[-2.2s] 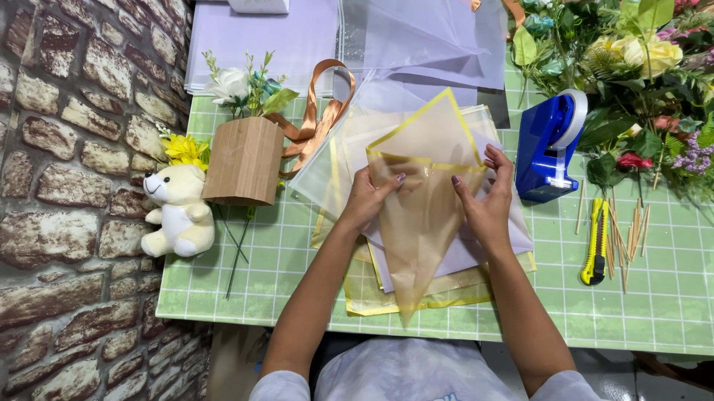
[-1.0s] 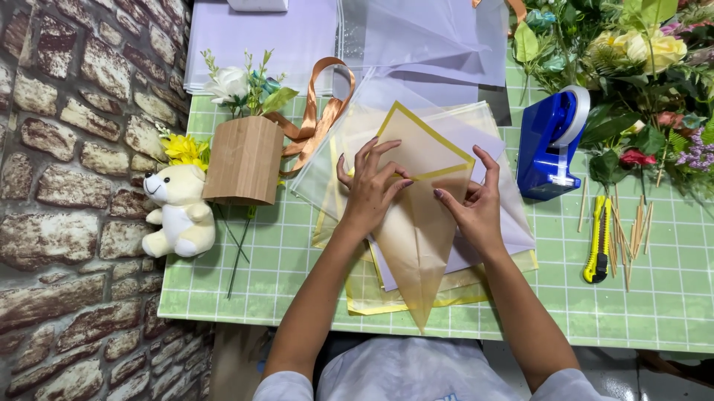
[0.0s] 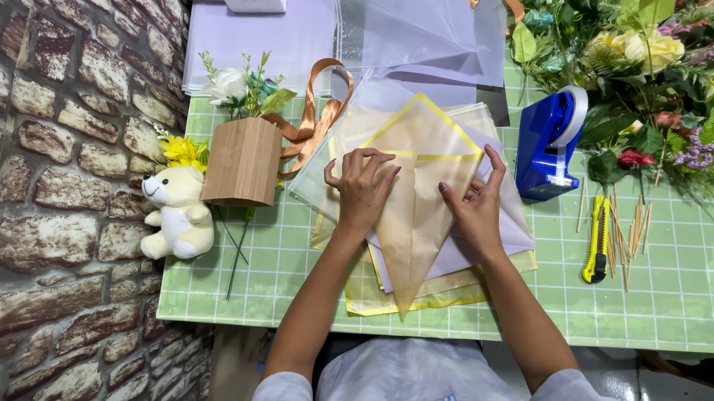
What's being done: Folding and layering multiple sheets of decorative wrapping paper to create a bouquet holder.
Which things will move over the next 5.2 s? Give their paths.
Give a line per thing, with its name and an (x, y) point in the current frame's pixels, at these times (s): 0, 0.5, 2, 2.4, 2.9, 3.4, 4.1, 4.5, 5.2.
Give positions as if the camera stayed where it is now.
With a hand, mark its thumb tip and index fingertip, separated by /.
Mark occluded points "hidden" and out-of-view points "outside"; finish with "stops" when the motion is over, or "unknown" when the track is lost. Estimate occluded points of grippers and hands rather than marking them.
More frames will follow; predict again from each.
gold-edged cream paper cone: (417, 193) (418, 180) (429, 181) (426, 176) (408, 182) (405, 181) (405, 181) (405, 181) (465, 164)
cardboard bouquet base with flowers: (242, 162) (242, 162) (242, 162) (242, 162) (242, 162) (242, 162) (238, 158) (303, 130) (379, 139)
left hand: (396, 168)/(392, 160) (399, 176)/(397, 169) (389, 165)/(354, 136) (375, 161)/(356, 139) (392, 171)/(386, 162) (333, 154)/(318, 130) (274, 185)/(232, 142) (331, 155)/(274, 136) (367, 158)/(320, 117)
right hand: (441, 186)/(491, 144) (383, 249)/(368, 224) (472, 170)/(509, 144) (456, 179)/(501, 149) (425, 194)/(426, 178) (425, 192)/(441, 162) (415, 194)/(424, 166) (426, 191)/(447, 162) (497, 168)/(534, 156)

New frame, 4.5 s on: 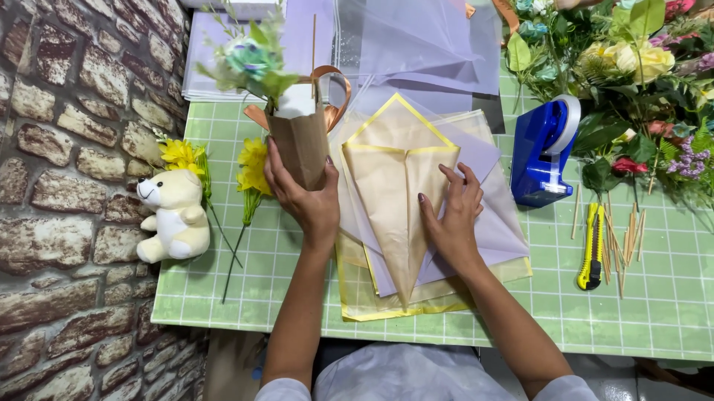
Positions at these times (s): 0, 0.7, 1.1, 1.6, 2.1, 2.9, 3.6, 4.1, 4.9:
gold-edged cream paper cone: (402, 187) (460, 171) (454, 155) (415, 156) (413, 149) (410, 141) (408, 134) stops
cardboard bouquet base with flowers: (299, 136) (374, 146) (409, 190) (402, 198) stops
left hand: (327, 161)/(270, 141) (363, 164)/(317, 124) (408, 205)/(384, 145) (383, 179)/(373, 159) (364, 167)/(366, 161) (385, 171)/(352, 141) (399, 180)/(368, 140) (397, 187)/(352, 147) (383, 181)/(379, 144)
right hand: (422, 197)/(442, 168) (491, 176)/(528, 163) (465, 214)/(461, 160) (424, 221)/(410, 206) (436, 194)/(442, 174) (423, 200)/(434, 170) (419, 208)/(448, 154) stops

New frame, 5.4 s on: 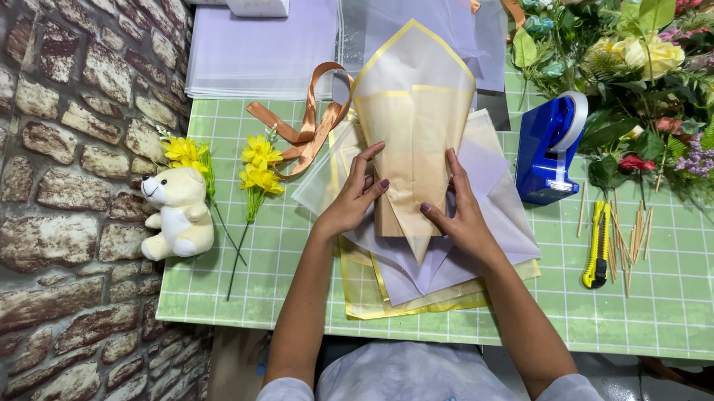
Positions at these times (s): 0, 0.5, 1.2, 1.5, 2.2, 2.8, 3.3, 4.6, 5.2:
left hand: (386, 177)/(383, 141) (398, 190)/(415, 190) (421, 215)/(424, 176) (413, 216)/(424, 175) (406, 201)/(424, 171) (415, 210)/(424, 176) (418, 213)/(387, 150) (418, 214)/(409, 170) (417, 214)/(408, 170)
right hand: (421, 206)/(451, 149) (421, 206)/(452, 150) (419, 210)/(456, 149) (418, 215)/(448, 151) (417, 217)/(456, 149) (417, 216)/(444, 154) (416, 216)/(443, 155) (571, 167)/(559, 171) (555, 208)/(549, 211)

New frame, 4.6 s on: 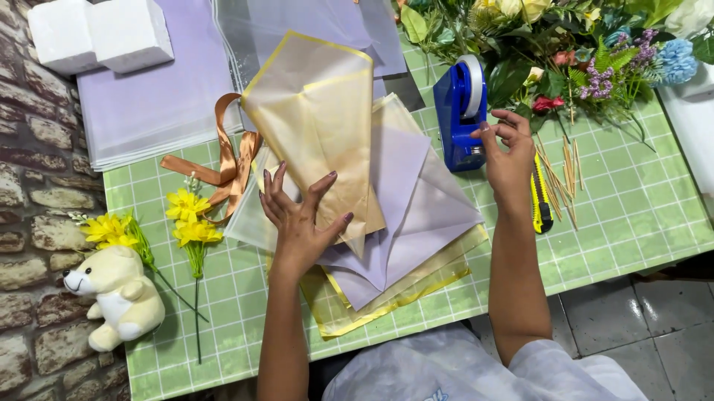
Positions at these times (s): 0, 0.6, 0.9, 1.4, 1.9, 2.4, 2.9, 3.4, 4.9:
left hand: (355, 216)/(333, 177) (354, 217)/(332, 177) (348, 214)/(332, 179) (356, 218)/(334, 177) (355, 215)/(335, 175) (354, 215)/(333, 175) (353, 215)/(331, 175) (354, 214)/(333, 175) (321, 200)/(296, 177)
right hand: (484, 126)/(475, 134) (480, 170)/(477, 174) (510, 145)/(502, 150) (391, 174)/(381, 169) (367, 173)/(380, 118) (369, 177)/(367, 129) (367, 177)/(365, 138) (376, 157)/(378, 137) (486, 132)/(479, 136)

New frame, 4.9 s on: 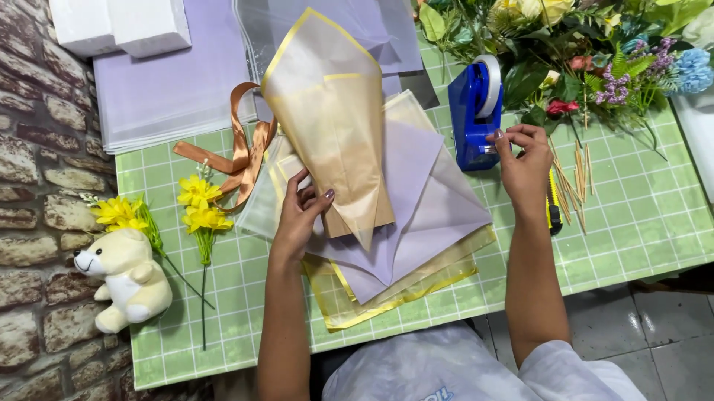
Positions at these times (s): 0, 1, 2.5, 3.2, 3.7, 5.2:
right hand: (500, 133)/(493, 136) (493, 158)/(489, 162) (306, 164)/(321, 194) (301, 175)/(322, 187) (295, 180)/(323, 183) (309, 190)/(316, 192)

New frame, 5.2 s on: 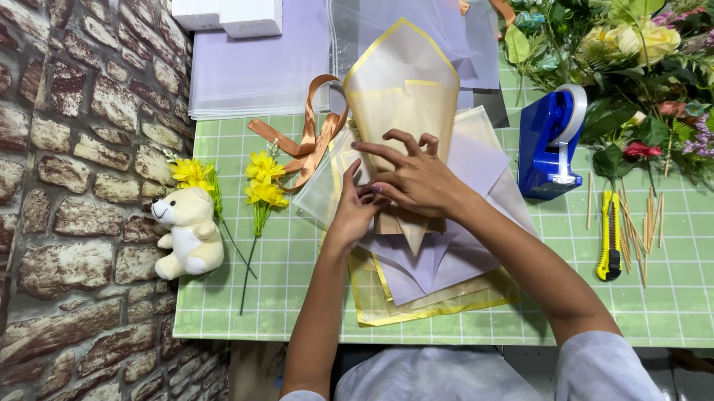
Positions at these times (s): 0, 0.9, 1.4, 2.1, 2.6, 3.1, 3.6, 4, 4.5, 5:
gold-edged cream paper cone: (404, 123) (385, 102) (390, 102) (387, 96) (394, 95) (396, 96) stops
cardboard bouquet base with flowers: (409, 212) (402, 169) (404, 168) (403, 169) (409, 169) (410, 170) (414, 171) (409, 171) stops
left hand: (389, 196)/(359, 159) (398, 182)/(357, 150) (399, 182)/(360, 149) (397, 182)/(358, 150) (397, 179)/(365, 148) (399, 180)/(368, 149) (410, 204)/(367, 151) stops
right hand: (373, 186)/(376, 190) (444, 188)/(444, 162) (569, 159)/(576, 146) (581, 172)/(565, 177) (557, 194)/(549, 196) (560, 205)/(556, 203) (493, 200)/(482, 202) (440, 196)/(421, 171) (412, 195)/(383, 142) (411, 187)/(386, 140)

